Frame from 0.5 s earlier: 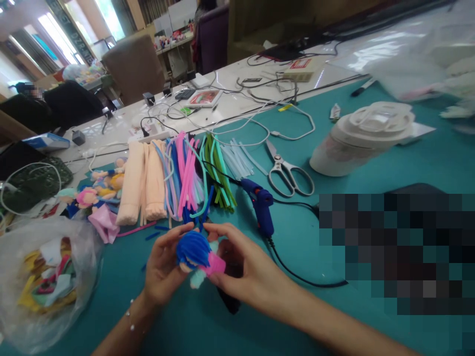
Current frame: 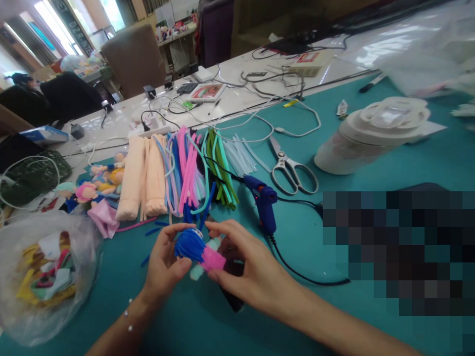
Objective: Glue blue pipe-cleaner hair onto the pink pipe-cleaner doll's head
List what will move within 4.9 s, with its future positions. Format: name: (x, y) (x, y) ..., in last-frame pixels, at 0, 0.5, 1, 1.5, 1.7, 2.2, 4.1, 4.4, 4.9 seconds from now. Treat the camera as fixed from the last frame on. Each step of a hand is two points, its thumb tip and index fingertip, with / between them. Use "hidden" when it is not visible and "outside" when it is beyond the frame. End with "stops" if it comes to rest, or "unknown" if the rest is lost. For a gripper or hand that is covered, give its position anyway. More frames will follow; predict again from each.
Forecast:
pink pipe-cleaner doll with blue hair: (207, 258) (208, 258) (212, 250) (207, 254) (204, 254) (198, 253) (124, 240) (184, 276) (212, 289)
short blue pipe-cleaner piece: (145, 261) (145, 261) (145, 261) (145, 261) (145, 261) (145, 261) (172, 277) (202, 238) (223, 276)
left hand: (189, 254)/(187, 227) (190, 254)/(184, 228) (198, 274)/(190, 219) (205, 266)/(186, 217) (204, 265)/(185, 218) (195, 259)/(179, 217) (115, 246)/(128, 226) (183, 281)/(162, 233) (217, 306)/(195, 269)
right hand: (213, 266)/(200, 227) (213, 266)/(199, 230) (209, 256)/(208, 222) (209, 261)/(209, 231) (203, 258)/(214, 235) (209, 250)/(212, 239) (192, 265)/(190, 279) (224, 239)/(212, 242) (243, 268)/(233, 284)

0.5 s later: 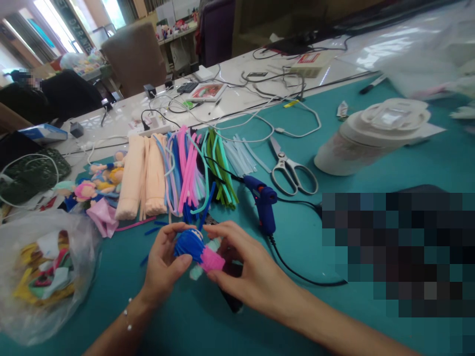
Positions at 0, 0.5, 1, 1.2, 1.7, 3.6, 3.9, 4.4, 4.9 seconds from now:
pink pipe-cleaner doll with blue hair: (207, 258) (211, 250) (206, 254) (203, 254) (198, 253) (123, 240) (183, 276) (210, 289) (207, 289)
short blue pipe-cleaner piece: (144, 261) (144, 261) (144, 261) (144, 261) (144, 261) (171, 277) (201, 239) (222, 276) (218, 264)
left hand: (189, 254)/(183, 227) (197, 274)/(189, 218) (204, 266)/(186, 217) (203, 265)/(185, 218) (194, 259)/(178, 217) (114, 246)/(127, 225) (181, 281)/(161, 233) (215, 306)/(194, 269) (211, 309)/(196, 279)
right hand: (212, 266)/(198, 230) (209, 256)/(208, 222) (208, 261)/(209, 231) (202, 258)/(213, 235) (208, 250)/(211, 239) (191, 264)/(189, 279) (223, 239)/(212, 242) (242, 268)/(232, 285) (244, 264)/(232, 278)

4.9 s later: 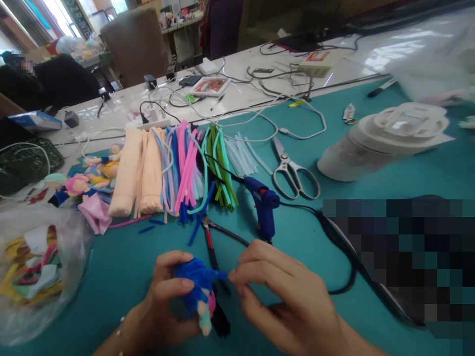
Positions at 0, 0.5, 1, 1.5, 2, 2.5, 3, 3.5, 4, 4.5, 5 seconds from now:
pink pipe-cleaner doll with blue hair: (202, 295) (204, 301) (208, 305) (208, 305) (207, 308) (205, 321) (208, 324) (207, 324) (202, 319) (193, 307) (194, 298)
short blue pipe-cleaner piece: (216, 275) (213, 278) (219, 287) (220, 288) (218, 290) (205, 283) (207, 282) (210, 281) (212, 279) (213, 282) (198, 289)
left hand: (205, 314)/(190, 286) (204, 330)/(195, 291) (207, 329)/(206, 295) (207, 325)/(208, 297) outside/(205, 294) (201, 343)/(197, 288) (204, 336)/(205, 298) (204, 334)/(202, 295) (198, 332)/(191, 284) (186, 306)/(179, 269) (188, 300)/(181, 275)
right hand: (243, 273)/(230, 289) (217, 293)/(211, 278) (219, 304)/(214, 279) (229, 308)/(217, 282) (216, 308)/(214, 279) (216, 324)/(212, 288) (218, 328)/(213, 292) (220, 312)/(213, 291) (209, 275)/(205, 271) (231, 270)/(235, 286) (227, 283)/(208, 293)

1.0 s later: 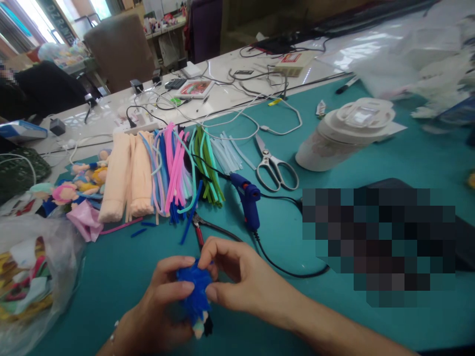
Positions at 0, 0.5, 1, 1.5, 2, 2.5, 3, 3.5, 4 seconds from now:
pink pipe-cleaner doll with blue hair: (197, 296) (197, 295) (195, 299) (193, 310) (196, 313) (196, 313) (191, 309) (183, 299) (184, 291)
short blue pipe-cleaner piece: (200, 274) (202, 276) (199, 276) (187, 270) (190, 268) (193, 267) (196, 266) (198, 265) (187, 280)
left hand: (197, 319)/(193, 285) (197, 316)/(195, 288) outside/(192, 285) (191, 333)/(185, 281) (194, 325)/(193, 289) (194, 323)/(190, 287) (188, 322)/(179, 278) (175, 299)/(168, 265) (178, 294)/(170, 270)
right hand: (206, 294)/(202, 271) (216, 296)/(204, 274) (204, 297)/(202, 271) (203, 311)/(199, 279) (205, 315)/(201, 283) (207, 301)/(201, 282) (196, 267)/(193, 264) (215, 260)/(217, 273) (213, 272)/(194, 283)

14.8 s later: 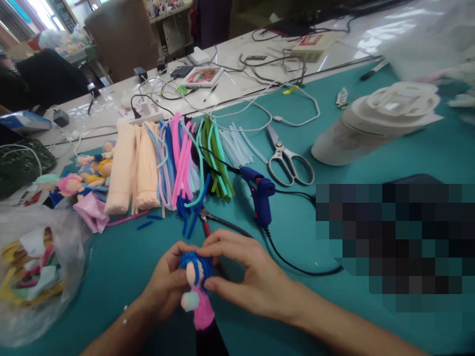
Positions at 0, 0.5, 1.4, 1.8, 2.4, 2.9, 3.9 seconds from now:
pink pipe-cleaner doll with blue hair: (200, 304) (194, 302) (171, 270) (174, 270) (176, 274) (176, 266) (173, 258)
red and black cutting pliers: (212, 224) (212, 224) (211, 224) (219, 221) stops
blue hot glue gun: (259, 190) (259, 190) (259, 190) (259, 190) (271, 203) (284, 216) (241, 270)
left hand: (193, 272)/(191, 254) (187, 273)/(186, 249) (160, 235)/(168, 227) (162, 235)/(168, 224) (162, 248)/(166, 228) (162, 245)/(162, 226) (164, 251)/(154, 233)
right hand: (205, 276)/(193, 260) (209, 282)/(196, 254) (217, 246)/(207, 234) (230, 226)/(220, 220) unknown

